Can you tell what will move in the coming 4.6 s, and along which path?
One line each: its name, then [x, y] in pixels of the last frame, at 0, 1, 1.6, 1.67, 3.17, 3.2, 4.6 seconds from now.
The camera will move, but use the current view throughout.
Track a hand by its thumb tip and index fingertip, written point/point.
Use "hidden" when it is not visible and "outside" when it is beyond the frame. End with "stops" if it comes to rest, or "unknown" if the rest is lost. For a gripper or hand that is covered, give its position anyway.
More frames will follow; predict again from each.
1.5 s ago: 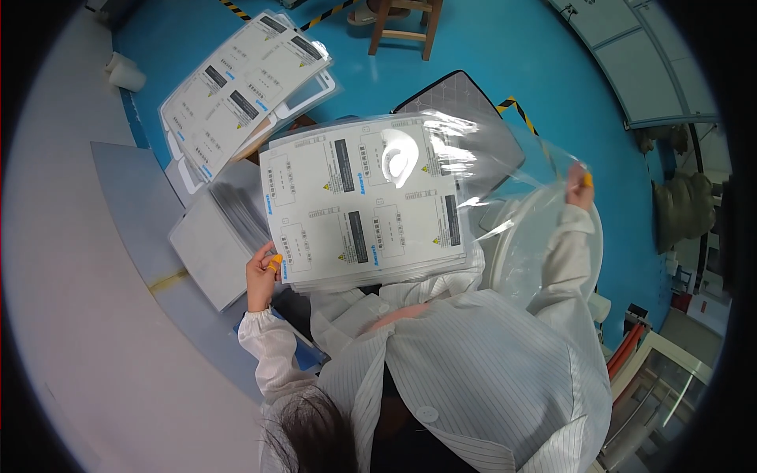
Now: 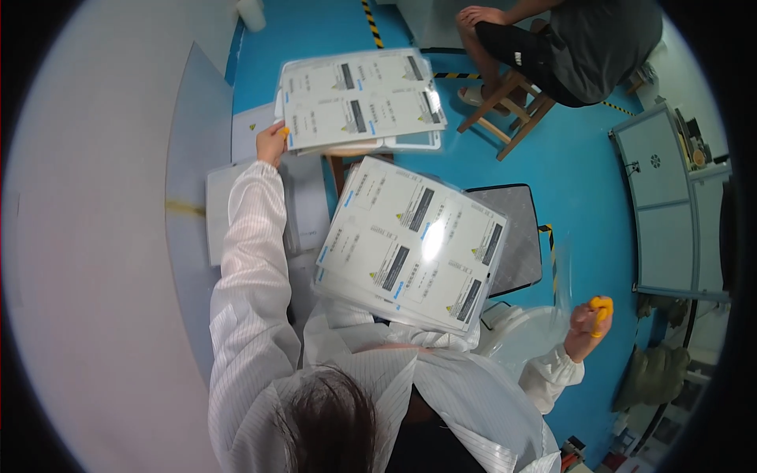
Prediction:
printed label sheet: [414, 240] [404, 227] [400, 226] [402, 227] [347, 142] [342, 133] [348, 91]
printed label sheet: hidden hidden hidden hidden [409, 243] [409, 243] [399, 227]
clear plastic film: [546, 302] [427, 225] [434, 216] [438, 217] [593, 256] [588, 256] [456, 216]
left hand: [286, 130]/[286, 122] [316, 260]/[322, 247] [312, 272]/[321, 257] [312, 274]/[321, 258] [268, 171]/[269, 155] [264, 167]/[264, 151] [322, 264]/[325, 255]
right hand: [601, 319]/[594, 299] [337, 258]/[347, 247] [377, 222]/[373, 221] [387, 212]/[383, 214] [627, 311]/[629, 311] [624, 307]/[625, 307] [367, 257]/[365, 250]

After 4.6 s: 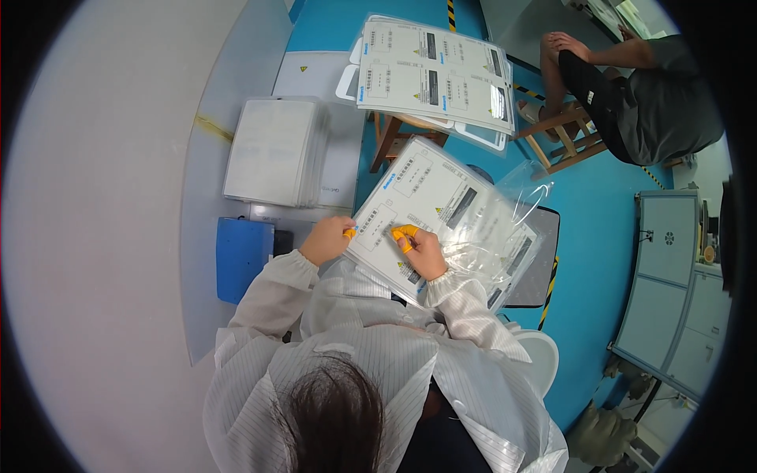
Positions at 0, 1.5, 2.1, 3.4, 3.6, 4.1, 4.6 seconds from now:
printed label sheet: [442, 225] [441, 226] [442, 224] [447, 222] [449, 224] [456, 218] [445, 132]
clear plastic film: [494, 231] [497, 232] [473, 227] [472, 226] [480, 229] [497, 228] [568, 269]
left hand: [348, 233]/[351, 223] [341, 233]/[337, 229] [353, 230]/[360, 225] [356, 231]/[361, 228] [356, 230]/[362, 228] [387, 214]/[400, 197] [340, 114]/[348, 104]
right hand: [398, 240]/[397, 233] [401, 243]/[401, 236] [363, 257]/[378, 244] [385, 237]/[389, 232] [400, 231]/[400, 225] [467, 214]/[462, 216] [603, 329]/[598, 336]

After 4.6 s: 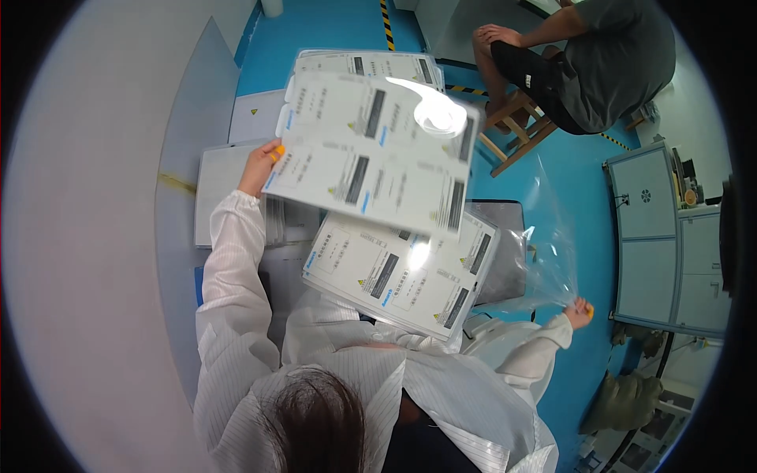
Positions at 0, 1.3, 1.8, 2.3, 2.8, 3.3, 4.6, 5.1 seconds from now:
printed label sheet: [376, 151] [364, 93] [364, 93] [364, 93] [364, 93] hidden hidden hidden
printed label sheet: [402, 258] [389, 239] [390, 234] [387, 233] [396, 230] [383, 113] [363, 90] [363, 90]
printed label sheet: hidden hidden hidden hidden hidden [403, 247] [388, 238] [390, 238]
clear plastic film: [538, 254] [453, 242] [448, 237] [440, 235] [453, 231] [562, 287] [463, 229] [465, 231]
left hand: [281, 153]/[288, 142] [305, 251]/[307, 243] [310, 252]/[310, 246] [306, 249]/[313, 246] [329, 224]/[336, 212] [286, 122]/[290, 112] [312, 251]/[316, 241] [306, 262]/[307, 252]
right hand: [589, 303]/[585, 311] [354, 228]/[354, 227] [337, 248]/[347, 240] [392, 223]/[384, 222] [455, 229]/[449, 232] [590, 332]/[590, 331] [373, 218]/[368, 217] [377, 218]/[371, 218]

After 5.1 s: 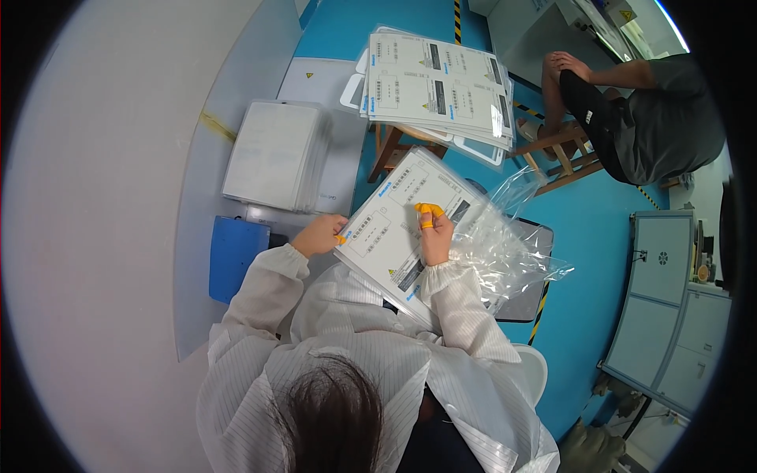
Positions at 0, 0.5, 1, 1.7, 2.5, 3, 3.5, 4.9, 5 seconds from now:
clear plastic film: [504, 245] [520, 262] [528, 282] [530, 291] hidden hidden [515, 275] [467, 253] [471, 253]
left hand: [339, 237]/[342, 226] [343, 239]/[348, 219] [349, 239]/[354, 216] [347, 226]/[351, 228] [349, 228]/[352, 221] [352, 224]/[349, 220] [344, 224]/[344, 219] [348, 235]/[357, 227] [350, 235]/[359, 228]
right hand: [424, 210]/[417, 208] [463, 214]/[456, 211] [488, 228]/[479, 224] [492, 233]/[483, 229] unknown

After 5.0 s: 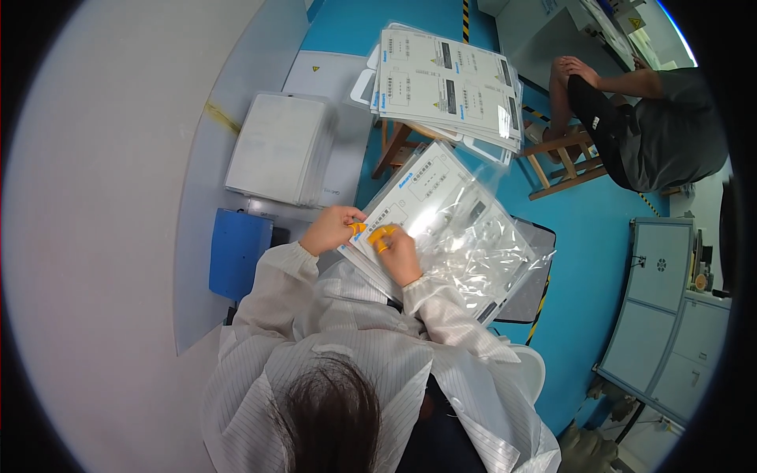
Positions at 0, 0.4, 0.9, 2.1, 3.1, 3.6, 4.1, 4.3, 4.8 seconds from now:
printed label sheet: [442, 231] [442, 230] [437, 223] [437, 81] [442, 84] stops
clear plastic film: [475, 251] [477, 251] [503, 248] [548, 316] [490, 265] [485, 256] [474, 249] [464, 246] [490, 252]
left hand: [356, 230]/[365, 223] [354, 233]/[366, 223] [352, 234]/[370, 217] [362, 83]/[365, 73] [361, 82]/[362, 74] [341, 229]/[347, 223] [342, 227]/[351, 222] [339, 227]/[349, 221] [340, 227]/[353, 202]
right hand: [376, 241]/[382, 234] [367, 249]/[372, 238] [480, 223]/[475, 218] [584, 378]/[586, 365] [402, 248]/[396, 245] [394, 231]/[389, 231] [370, 230]/[378, 223] [363, 240]/[368, 233] [451, 220]/[444, 216]

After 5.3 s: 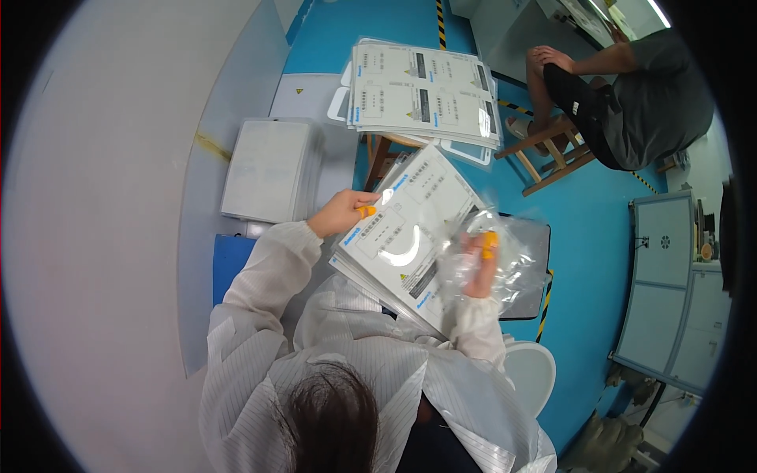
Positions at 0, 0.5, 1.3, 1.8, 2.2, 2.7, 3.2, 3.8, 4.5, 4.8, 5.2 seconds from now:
printed label sheet: [423, 229] [428, 126] [422, 89] [422, 89] [422, 89] [422, 89] [422, 89] [422, 89] hidden hidden hidden
printed label sheet: hidden [438, 240] [438, 240] [438, 240] [429, 230] [430, 232] [428, 233] [428, 222] [425, 89] [427, 91] [421, 92]
clear plastic film: [494, 258] [574, 325] [549, 316] [497, 272] [477, 261] [475, 255] [486, 258] [532, 268] [569, 360] [582, 321] [542, 356]
left hand: [371, 213]/[380, 198] [330, 112]/[333, 101] [349, 89]/[345, 87] [342, 222]/[344, 222] [346, 232]/[353, 223] [344, 232]/[352, 226] [343, 235]/[356, 221] [356, 195]/[362, 180] [353, 85]/[351, 80] [353, 86]/[346, 81] [333, 133]/[337, 125]
right hand: [491, 242]/[483, 241] [602, 376]/[608, 375] [594, 340]/[587, 318] [397, 266]/[395, 259] [350, 256]/[365, 246] [357, 253]/[364, 247] [434, 222]/[432, 217] [567, 281]/[564, 281] [610, 389]/[605, 388] [602, 343]/[598, 327] [536, 367]/[542, 369]

